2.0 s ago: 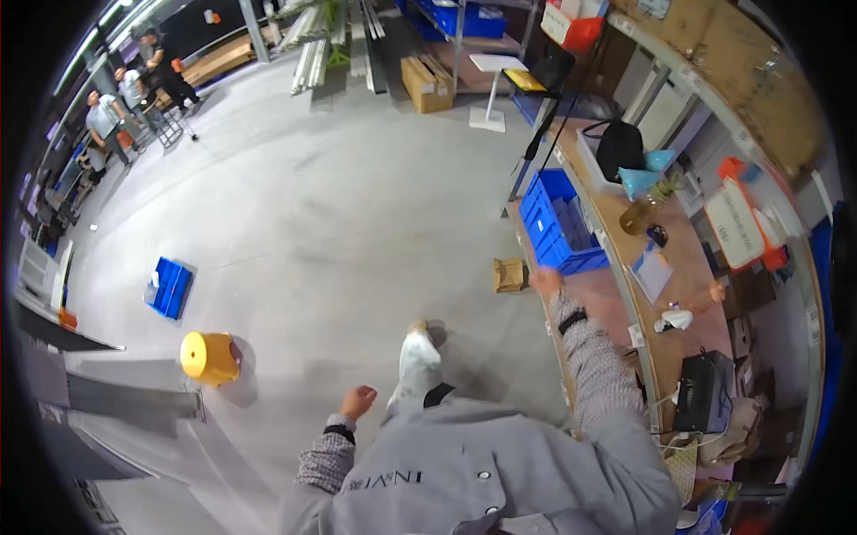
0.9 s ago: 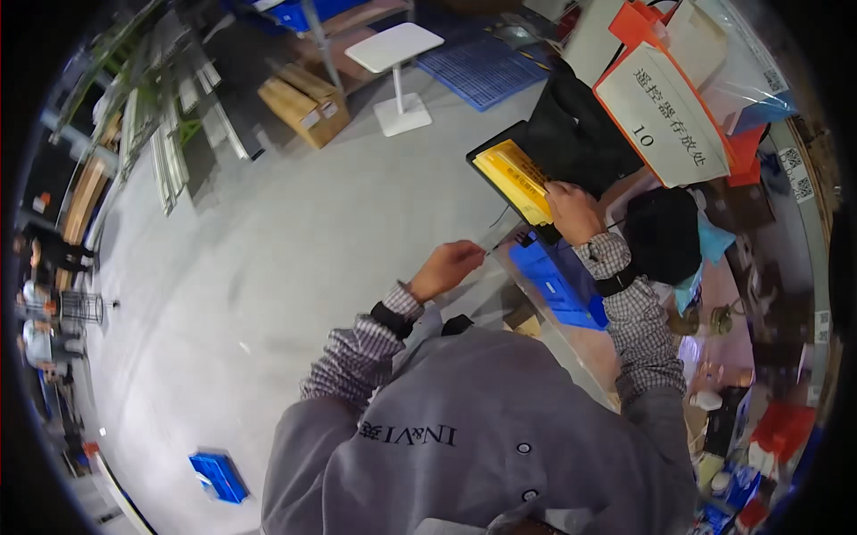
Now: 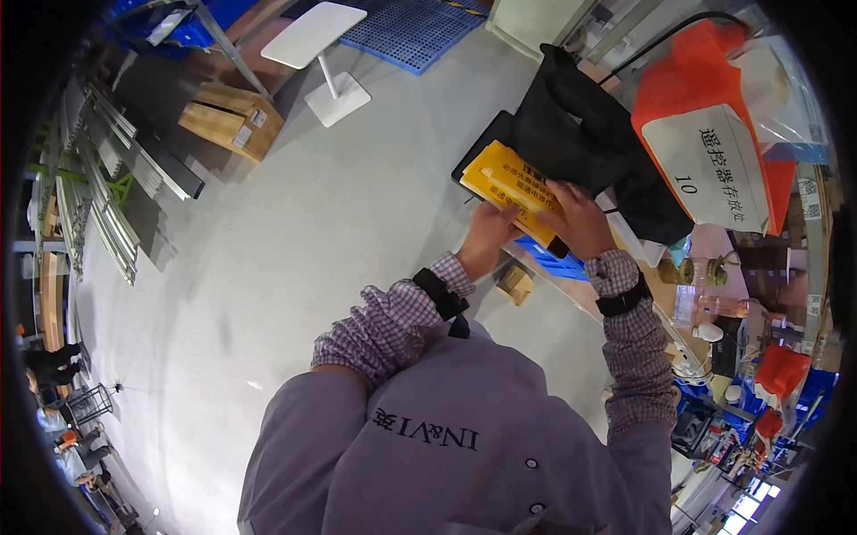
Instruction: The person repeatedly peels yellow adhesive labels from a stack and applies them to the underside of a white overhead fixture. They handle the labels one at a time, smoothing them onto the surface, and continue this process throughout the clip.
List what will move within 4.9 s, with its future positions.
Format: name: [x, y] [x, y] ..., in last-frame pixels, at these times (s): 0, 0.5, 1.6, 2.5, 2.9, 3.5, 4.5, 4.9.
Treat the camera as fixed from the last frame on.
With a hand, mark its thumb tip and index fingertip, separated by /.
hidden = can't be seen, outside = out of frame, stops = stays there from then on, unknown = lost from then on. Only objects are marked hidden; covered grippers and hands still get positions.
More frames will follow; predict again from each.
stack of yellow labels: [514, 191] [516, 191] [627, 422] [618, 531] outside outside outside outside
left hand: [516, 203]/[524, 199] [518, 204]/[516, 227] [627, 394]/[616, 411] [625, 529]/outside outside [649, 529]/[643, 533] outside outside
right hand: [541, 216]/[551, 183] [556, 207]/[558, 180] [609, 415]/[648, 422] outside/[610, 533] outside outside outside outside

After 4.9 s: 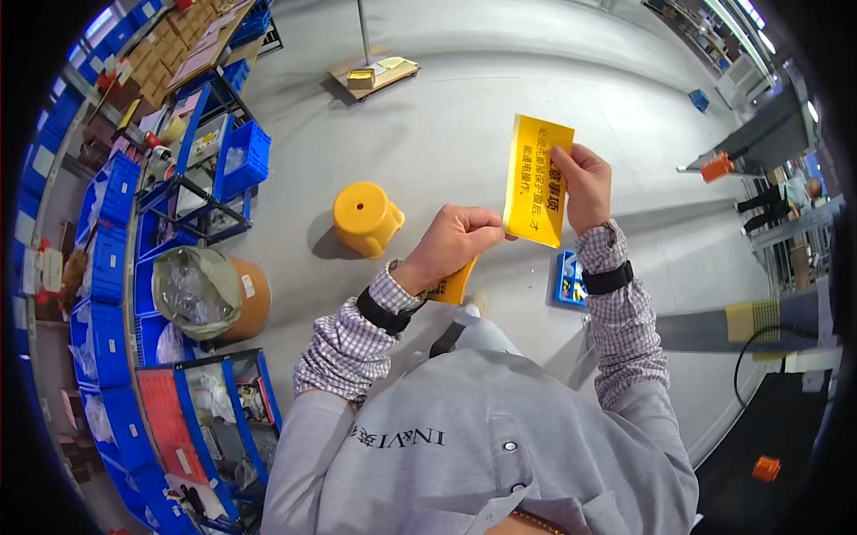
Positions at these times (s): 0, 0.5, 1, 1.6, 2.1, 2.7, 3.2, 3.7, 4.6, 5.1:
stack of yellow labels: [453, 277] [471, 87] [472, 9] outside outside outside outside outside outside outside
yellow adhesive label: [538, 181] [473, 57] outside outside outside outside outside outside outside outside
left hand: [501, 228]/[512, 231] [494, 63]/[499, 65] outside/[498, 1] outside outside outside outside outside outside outside
right hand: [554, 145]/[546, 147] [504, 56]/[500, 55] outside outside outside outside outside outside outside outside

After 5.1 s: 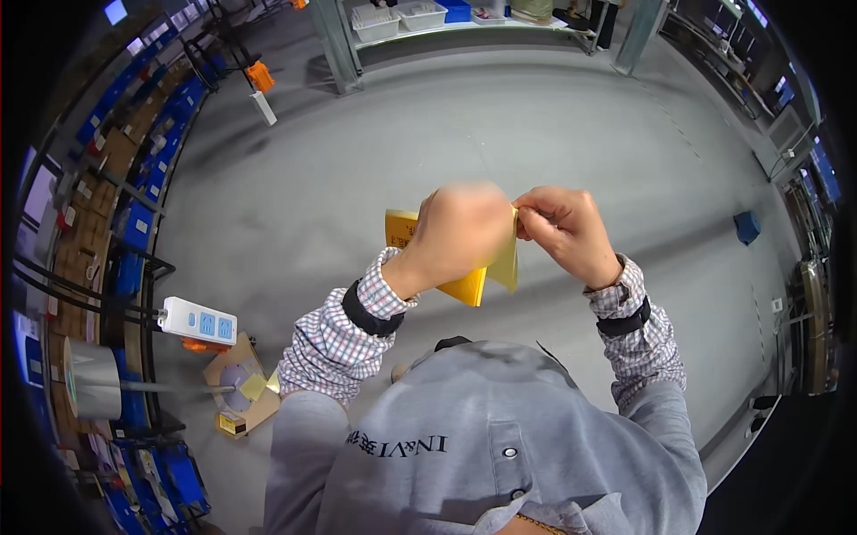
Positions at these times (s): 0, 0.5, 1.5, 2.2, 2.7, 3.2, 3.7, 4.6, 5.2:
stack of yellow labels: [439, 262] [465, 280] [457, 328] [466, 299] [462, 276] [455, 276] [439, 279] [466, 301] [423, 198]
yellow adhesive label: [502, 250] [527, 257] [544, 194] [495, 209] [480, 207] [545, 209] [532, 225] [597, 277] [560, 107]
pale yellow backing paper: hidden hidden hidden hidden hidden [521, 194] [522, 238] [574, 285] [508, 125]
left hand: [500, 213]/[501, 220] [524, 226]/[527, 231] [507, 266]/[512, 261] [503, 231]/[510, 232] [520, 236]/[517, 236] [486, 203]/[491, 207] [477, 209]/[471, 147] [528, 213]/[520, 195] [408, 93]/[415, 86]
right hand: [524, 214]/[514, 215] [547, 218]/[536, 227] [575, 177]/[569, 180] [581, 202]/[586, 192] [535, 238]/[533, 233] [577, 189]/[569, 199] [587, 188]/[569, 197] [648, 213]/[633, 229] [641, 105]/[652, 65]

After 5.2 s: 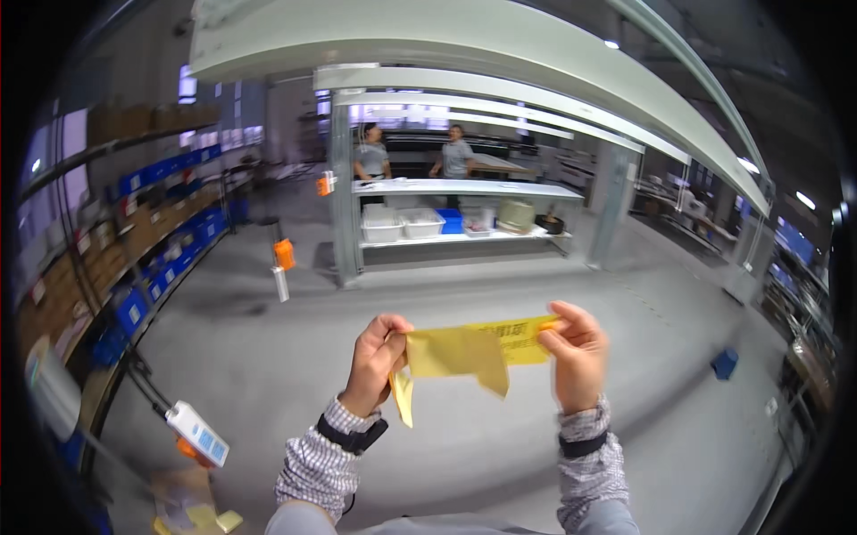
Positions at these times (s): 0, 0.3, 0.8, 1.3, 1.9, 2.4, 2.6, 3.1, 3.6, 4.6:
stack of yellow labels: [402, 397] [305, 359] [377, 345] [396, 342] [250, 310] [228, 187] [230, 166] [238, 148] [240, 140] [229, 165]
yellow adhesive label: [489, 344] [520, 252] [462, 219] [389, 216] [337, 205] [308, 91] [316, 73] [316, 63] [317, 55] [310, 53]
pale yellow backing paper: [458, 356] [323, 321] [439, 358] [436, 339] [313, 316] [280, 180] [283, 162] [287, 146] [289, 137] [266, 151]
left hand: [400, 331]/[405, 328] [295, 301]/[306, 304] [443, 314]/[394, 262] [407, 270]/[374, 248] [276, 236]/[282, 231] [253, 114]/[259, 113] [258, 98]/[259, 93] [262, 86]/[265, 82] [263, 76]/[267, 77] [240, 90]/[237, 119]
right hand: [542, 333]/[552, 302] [557, 231]/[562, 211] [447, 176]/[450, 152] [401, 193]/[419, 146] [407, 192]/[408, 175] [362, 83]/[365, 71] [364, 72]/[371, 63] [366, 65]/[370, 56] [367, 57]/[376, 51] [389, 73]/[398, 74]

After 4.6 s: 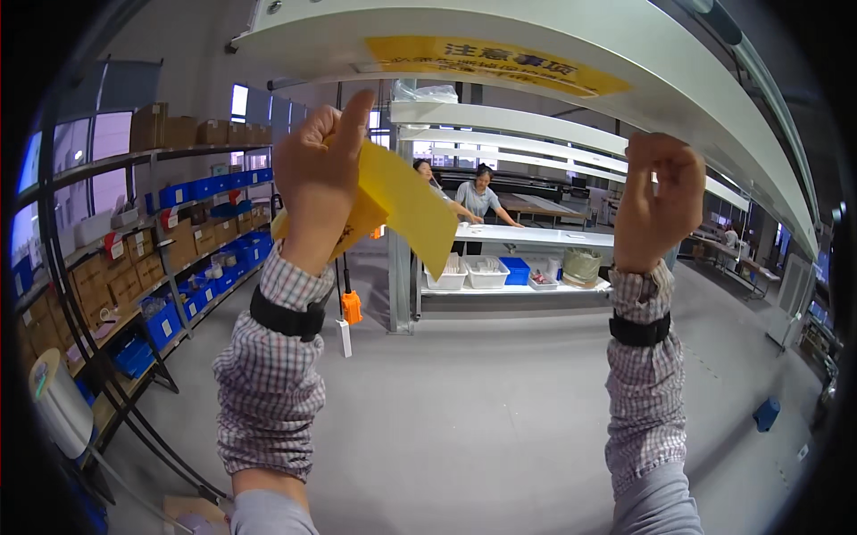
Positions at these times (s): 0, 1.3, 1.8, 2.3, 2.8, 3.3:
stack of yellow labels: [341, 221] [660, 423] [730, 429] [765, 414] [794, 392] [797, 379]
pale yellow backing paper: [408, 207] [649, 462] [750, 440] [778, 406] [775, 381] [778, 380]
left hand: [374, 97]/[354, 145] [658, 350]/[674, 373] [739, 408]/[744, 406] [775, 399]/[776, 404] [779, 373]/[776, 358] [785, 367]/[781, 373]
right hand: [628, 133]/[646, 142] [650, 452]/[649, 446] [755, 443]/[747, 444] [768, 427]/[766, 420] [799, 392]/[796, 391] [801, 377]/[799, 376]

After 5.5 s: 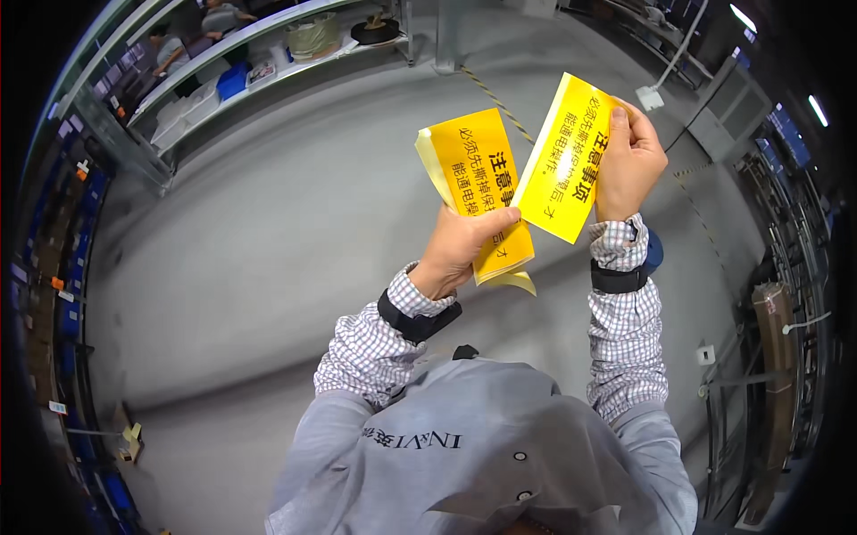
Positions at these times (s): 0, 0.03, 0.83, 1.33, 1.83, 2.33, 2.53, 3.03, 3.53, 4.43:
stack of yellow labels: [479, 195] [480, 190] [503, 179] [545, 304] [540, 319] [556, 319] [555, 314] [556, 293] [530, 268] [547, 279]
yellow adhesive label: [568, 158] [567, 153] [573, 114] [557, 147] [554, 161] [559, 178] [535, 187] [476, 229] [451, 197] [460, 221]
left hand: [519, 214]/[514, 187] [519, 208]/[514, 182] [503, 178]/[497, 162] [545, 280]/[545, 257] [535, 243]/[532, 236] [542, 243]/[544, 243] [534, 240]/[537, 246] [530, 225]/[527, 231] [505, 200]/[504, 205] [516, 207]/[511, 217]
right hand: [620, 110]/[613, 103] [617, 105]/[610, 99] [612, 80]/[603, 75] [600, 101]/[588, 92] [604, 101]/[589, 89] [584, 107]/[585, 95] [574, 178]/[571, 169] [551, 216]/[551, 213] [528, 188]/[520, 189] [537, 200]/[533, 198]

